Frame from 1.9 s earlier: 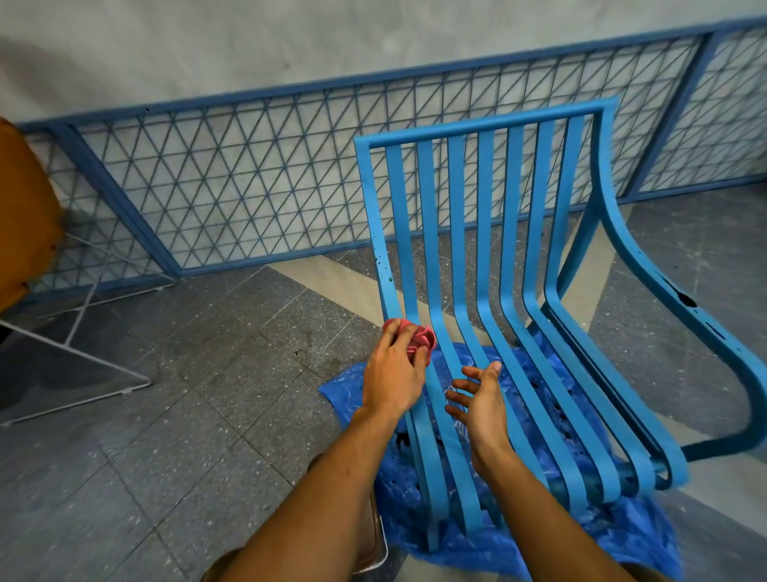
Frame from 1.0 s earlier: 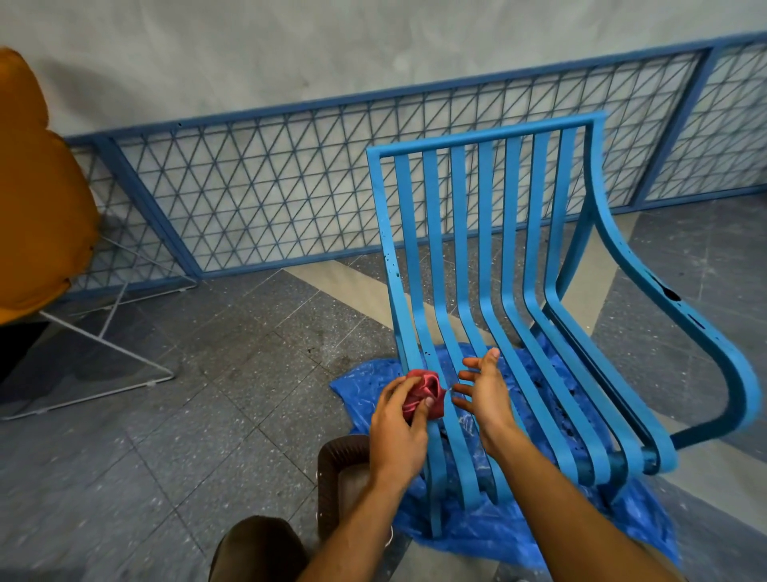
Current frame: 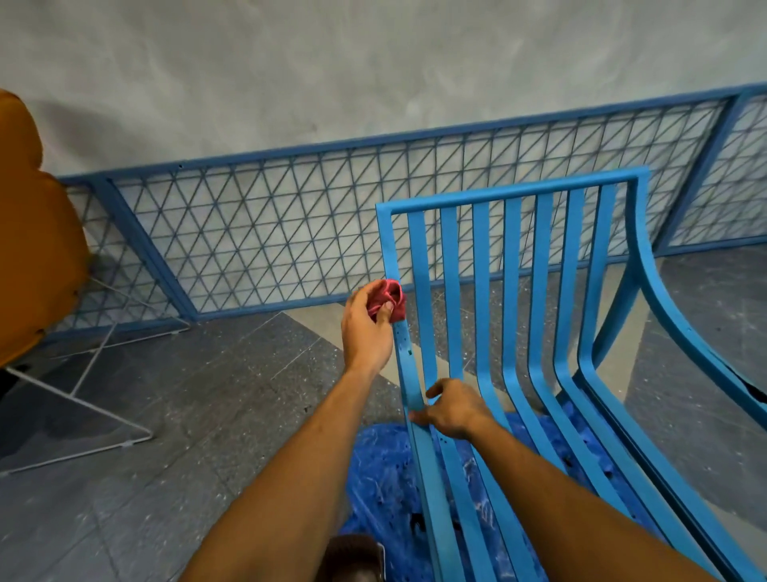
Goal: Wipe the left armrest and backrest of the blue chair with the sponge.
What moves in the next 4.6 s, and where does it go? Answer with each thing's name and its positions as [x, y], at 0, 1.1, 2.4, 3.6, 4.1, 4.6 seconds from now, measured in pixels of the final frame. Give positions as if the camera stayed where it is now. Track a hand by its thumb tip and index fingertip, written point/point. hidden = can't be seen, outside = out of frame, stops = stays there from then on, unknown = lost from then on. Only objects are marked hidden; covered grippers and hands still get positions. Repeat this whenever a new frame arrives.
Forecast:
red cloth sponge: [387, 301] [426, 368] [401, 348] [456, 401] [405, 458] [482, 410]
left hand: [387, 304]/[381, 280] [419, 366]/[423, 353] [395, 347]/[395, 333] [452, 389]/[455, 388] [396, 446]/[408, 428] [476, 407]/[481, 405]
right hand: [407, 418]/[430, 399] [402, 417]/[424, 431] [386, 448]/[426, 481] [441, 429]/[436, 486] [571, 471]/[528, 501] [554, 443]/[528, 470]

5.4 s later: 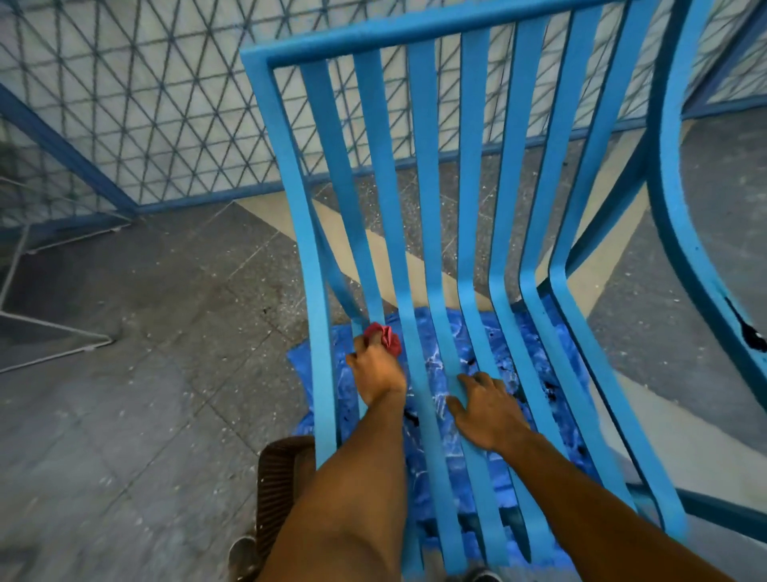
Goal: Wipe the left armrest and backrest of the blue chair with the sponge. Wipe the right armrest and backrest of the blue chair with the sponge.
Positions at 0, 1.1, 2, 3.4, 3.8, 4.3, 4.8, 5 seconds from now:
red cloth sponge: [383, 338] [489, 476] hidden hidden outside outside outside outside
left hand: [381, 355]/[379, 329] [455, 474]/[443, 404] unknown
right hand: [450, 395]/[461, 374] outside unknown

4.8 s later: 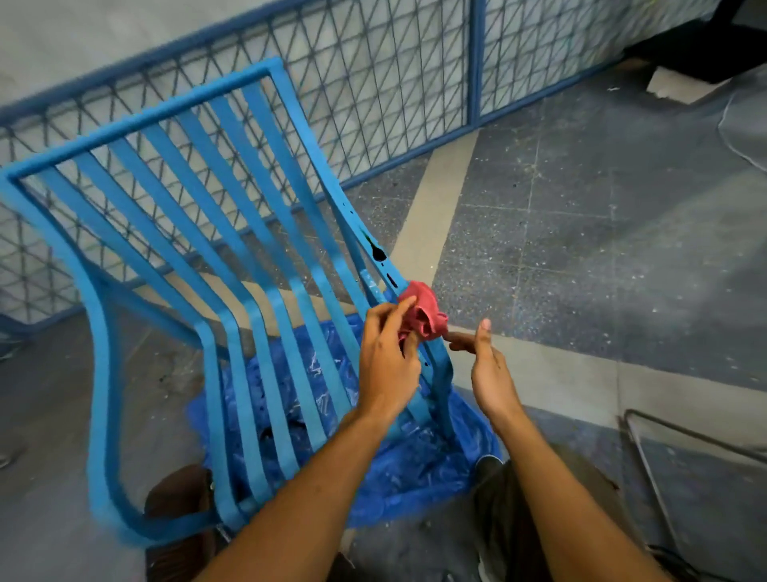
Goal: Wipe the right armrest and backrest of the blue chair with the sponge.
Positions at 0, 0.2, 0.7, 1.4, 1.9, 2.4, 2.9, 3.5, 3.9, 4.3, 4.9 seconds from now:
red cloth sponge: [421, 313] [418, 301] [440, 321] [462, 357] [454, 377] [459, 375] [451, 398] [450, 417] [454, 422] [455, 408] [462, 363]
left hand: [412, 333]/[412, 296] [404, 315]/[403, 284] [434, 347]/[436, 316] [460, 403]/[472, 371] [433, 338]/[430, 331] [436, 337]/[428, 333] [441, 370]/[432, 353] [429, 393]/[439, 369] [430, 393]/[437, 374] [429, 401]/[438, 369] [412, 388]/[412, 363]
right hand: [488, 322]/[442, 336] [506, 333]/[452, 343] [547, 344]/[480, 353] [473, 361]/[458, 367] [448, 372]/[457, 373] [461, 379]/[455, 373] [445, 404]/[443, 403] [447, 421]/[445, 422] [443, 433]/[447, 424] [449, 415]/[446, 400] [461, 371]/[460, 360]

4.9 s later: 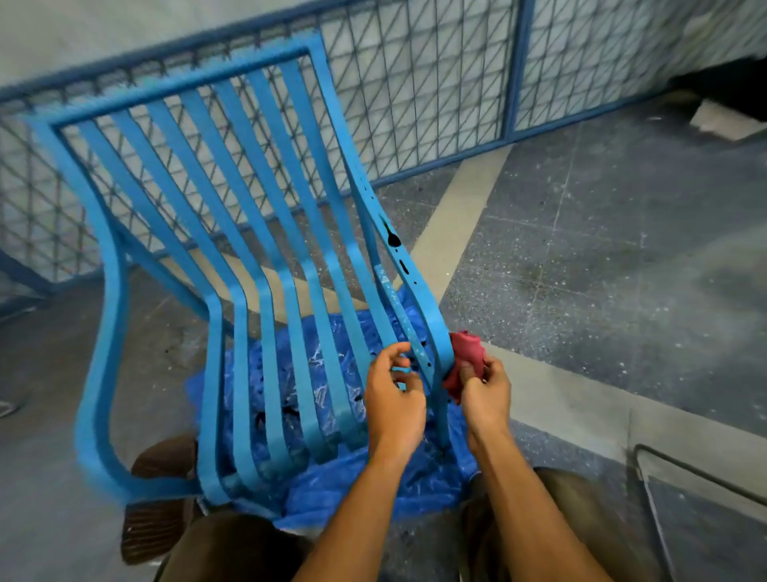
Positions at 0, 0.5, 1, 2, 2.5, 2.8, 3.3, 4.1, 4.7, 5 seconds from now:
red cloth sponge: [465, 359] [450, 302] [418, 289] [407, 251] [400, 236] [384, 208] [406, 243] [406, 245] [385, 203] [411, 249]
left hand: [410, 375]/[412, 348] [418, 335]/[426, 299] [419, 301]/[412, 258] [400, 265]/[409, 246] [391, 249]/[400, 233] [380, 224]/[387, 206] [402, 253]/[407, 234] [401, 257]/[408, 239] [380, 221]/[386, 201] [400, 274]/[409, 242]
right hand: [463, 367]/[463, 356] [441, 331]/[438, 301] [425, 301]/[425, 262] [485, 239]/[451, 247] [469, 212]/[442, 220] stops

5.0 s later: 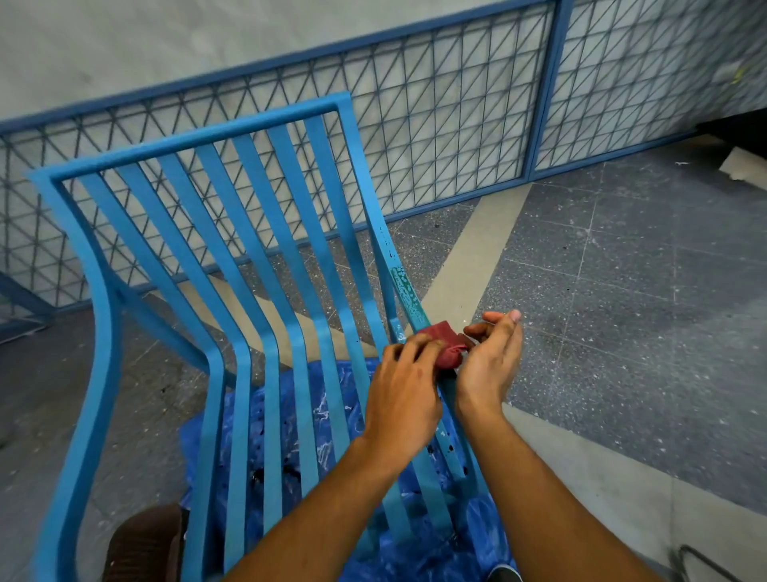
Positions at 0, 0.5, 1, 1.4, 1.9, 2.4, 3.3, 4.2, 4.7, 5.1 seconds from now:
red cloth sponge: [445, 344] [404, 264] [436, 332] [406, 267] [400, 246] [402, 313] [434, 306] [381, 245] [431, 323] [410, 352]
left hand: [430, 373]/[443, 336] [399, 285]/[407, 260] [422, 351]/[435, 321] [400, 282]/[407, 261] [394, 267]/[400, 242] [393, 314]/[411, 299] [426, 303]/[429, 299] [380, 250]/[387, 235] [423, 352]/[432, 315] [399, 340]/[405, 326]
right hand: [517, 312]/[481, 315] [515, 312]/[480, 313] [515, 310]/[479, 313] [511, 311]/[476, 313] [505, 309]/[472, 313] [507, 308]/[474, 314] [501, 308]/[474, 312] [498, 306]/[470, 313] [508, 312]/[478, 316] [512, 316]/[461, 327]

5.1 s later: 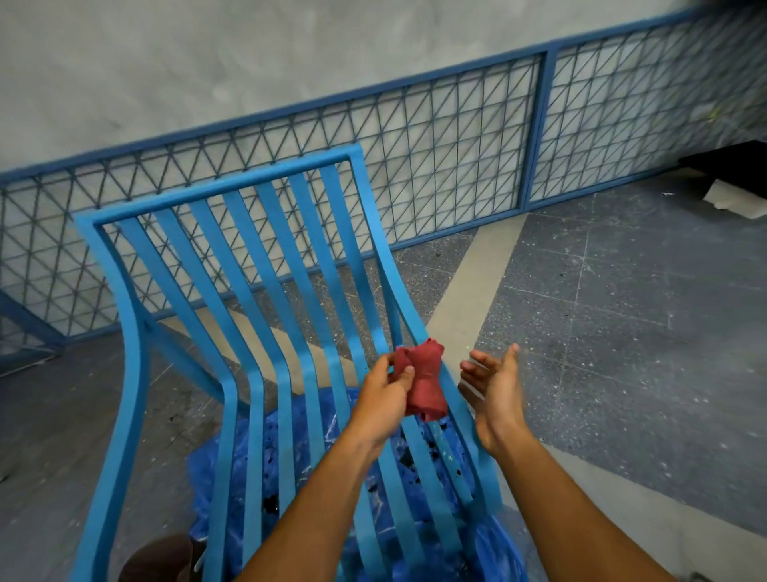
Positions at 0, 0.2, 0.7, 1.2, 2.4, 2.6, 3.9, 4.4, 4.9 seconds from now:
red cloth sponge: [422, 378] [428, 361] [436, 362] [427, 324] [419, 311] [410, 293] [421, 323] [458, 395] [473, 477]
left hand: [411, 367]/[416, 354] [411, 352]/[424, 348] [422, 352]/[398, 330] [441, 338]/[423, 309] [425, 324]/[425, 302] [409, 296]/[414, 287] [439, 333]/[436, 313] [483, 435]/[482, 388] [475, 500]/[484, 474]
right hand: [514, 344]/[468, 354] [478, 341]/[442, 364] [454, 363]/[452, 367] [500, 328]/[463, 352] [475, 299]/[438, 318] [454, 286]/[428, 300] [488, 325]/[469, 326] [559, 381]/[511, 387] [660, 456]/[569, 458]

